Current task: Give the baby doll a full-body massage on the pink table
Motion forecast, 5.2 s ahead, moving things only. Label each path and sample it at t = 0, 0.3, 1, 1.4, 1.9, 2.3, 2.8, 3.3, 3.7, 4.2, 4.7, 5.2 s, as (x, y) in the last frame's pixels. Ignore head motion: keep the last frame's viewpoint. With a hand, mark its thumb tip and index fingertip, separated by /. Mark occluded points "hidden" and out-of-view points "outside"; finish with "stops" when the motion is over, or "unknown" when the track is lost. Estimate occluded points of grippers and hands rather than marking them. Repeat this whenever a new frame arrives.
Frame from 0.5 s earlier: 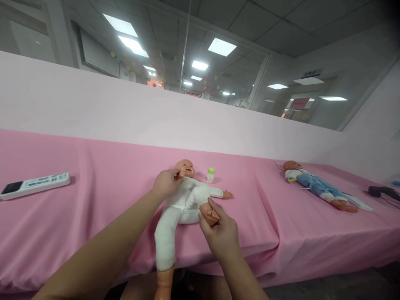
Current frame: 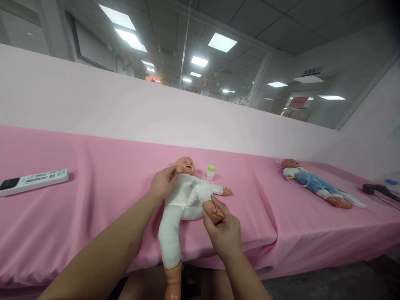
left hand: (177, 176)/(180, 171) (154, 167)/(154, 169) (184, 183)/(187, 177) (183, 181)/(186, 176) (155, 166)/(158, 173) (166, 168)/(167, 172) (185, 186)/(186, 177) (166, 168)/(168, 170) (161, 166)/(162, 173) (177, 180)/(177, 172) (178, 182)/(180, 173) (166, 171)/(165, 175)
right hand: (206, 213)/(212, 197) (215, 255)/(220, 232) (209, 226)/(214, 208) (202, 208)/(206, 193) (217, 261)/(219, 236) (216, 257)/(218, 233) (203, 210)/(206, 194) (216, 238)/(220, 218) (217, 272)/(219, 246) (211, 224)/(215, 205) (201, 206)/(205, 190) (217, 261)/(219, 235)

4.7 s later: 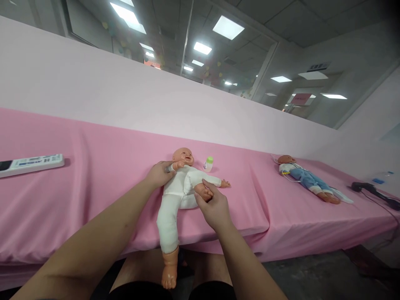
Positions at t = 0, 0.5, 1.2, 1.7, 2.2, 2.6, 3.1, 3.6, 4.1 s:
left hand: (175, 172)/(178, 163) (163, 160)/(162, 165) (174, 174)/(182, 164) (172, 169)/(174, 161) (160, 159)/(160, 165) (175, 170)/(177, 161) (175, 170)/(177, 161) (159, 160)/(157, 165) (172, 168)/(173, 164)
right hand: (198, 195)/(203, 181) (211, 245)/(214, 223) (206, 209)/(211, 193) (198, 206)/(203, 188) (202, 256)/(206, 231) (203, 223)/(206, 203) (202, 203)/(205, 187) (209, 254)/(211, 230) (208, 232)/(210, 211)

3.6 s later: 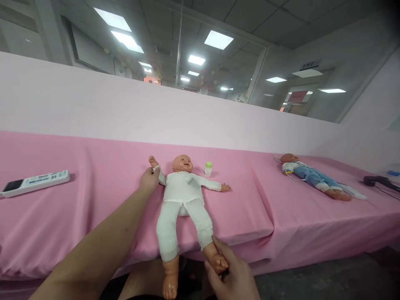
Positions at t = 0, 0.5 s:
left hand: (158, 168)/(158, 174) (171, 175)/(172, 171)
right hand: (210, 261)/(212, 236) (208, 237)/(209, 216)

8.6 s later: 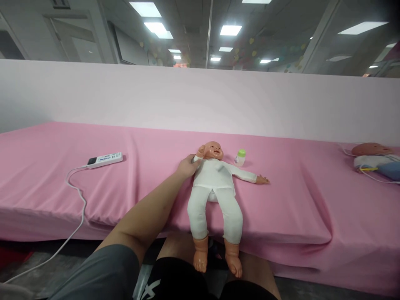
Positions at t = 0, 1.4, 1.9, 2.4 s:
left hand: (202, 160)/(199, 160) (197, 157)/(195, 157) (180, 155)/(171, 149) (185, 160)/(182, 159)

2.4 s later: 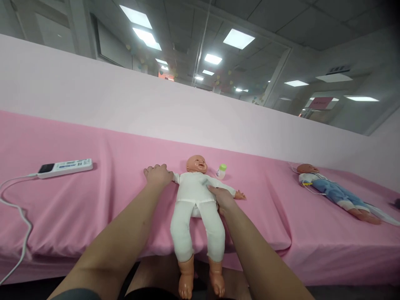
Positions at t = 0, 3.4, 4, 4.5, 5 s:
baby doll in white onesie: (196, 191) (204, 175) (207, 170) (205, 166) (211, 166)
left hand: (171, 173)/(167, 171) (195, 206)/(190, 172) (195, 199)/(195, 186) (193, 199)/(197, 187) unknown

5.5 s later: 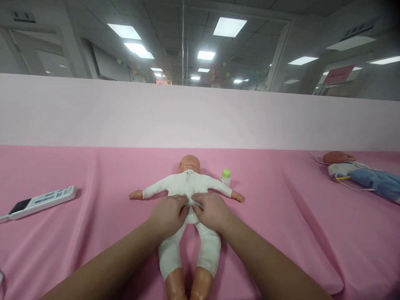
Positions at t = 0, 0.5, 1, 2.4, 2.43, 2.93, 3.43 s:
left hand: (191, 207)/(189, 210) (184, 204)/(188, 190) (191, 204)/(196, 191) (189, 206)/(190, 192) (190, 206)/(191, 193) (191, 209)/(193, 189) (191, 211)/(194, 188)
right hand: (196, 206)/(192, 207) (195, 202)/(194, 191) (199, 198)/(202, 205) (198, 201)/(198, 202) (198, 201)/(197, 202) (198, 198)/(199, 188) (196, 202)/(199, 185)

